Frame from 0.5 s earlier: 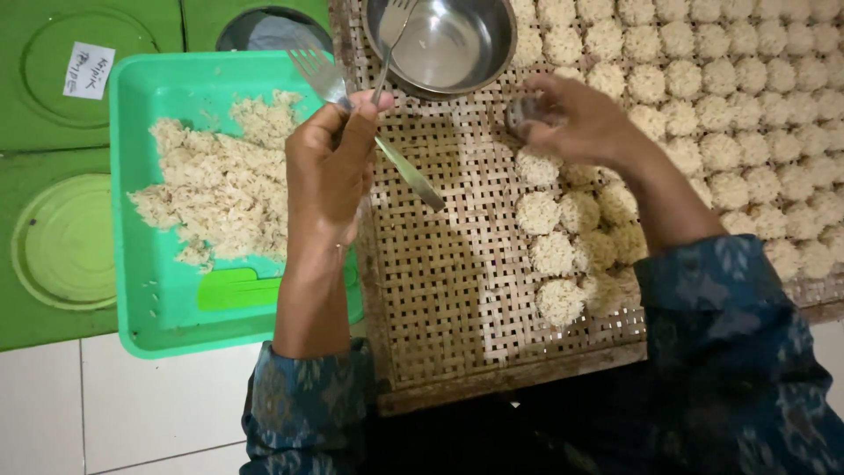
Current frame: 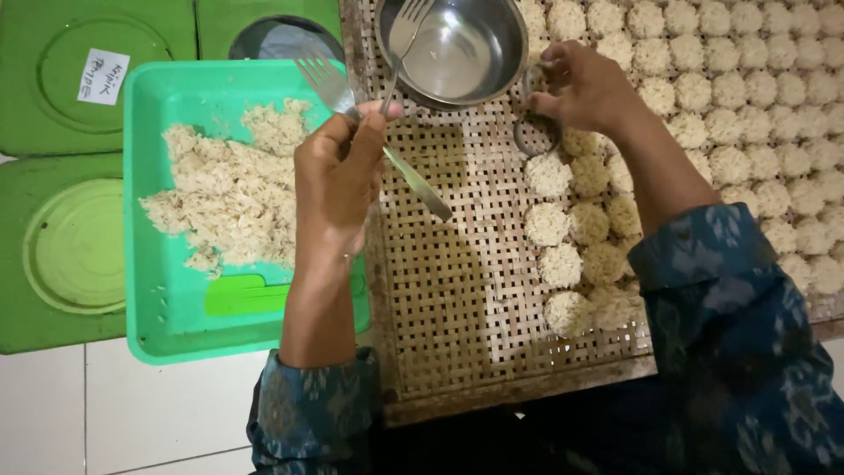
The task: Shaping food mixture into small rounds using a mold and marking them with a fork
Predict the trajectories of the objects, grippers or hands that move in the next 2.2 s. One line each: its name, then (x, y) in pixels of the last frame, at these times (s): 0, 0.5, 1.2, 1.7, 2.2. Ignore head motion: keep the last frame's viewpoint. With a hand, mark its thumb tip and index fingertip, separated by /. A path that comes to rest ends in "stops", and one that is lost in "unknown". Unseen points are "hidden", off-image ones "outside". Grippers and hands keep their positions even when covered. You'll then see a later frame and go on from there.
left hand: (377, 119)/(397, 109) (378, 118)/(395, 108) (387, 116)/(406, 104) stops
right hand: (531, 110)/(545, 66) (523, 115)/(537, 68) (546, 136)/(543, 137) (576, 119)/(547, 120) (555, 97)/(551, 92)

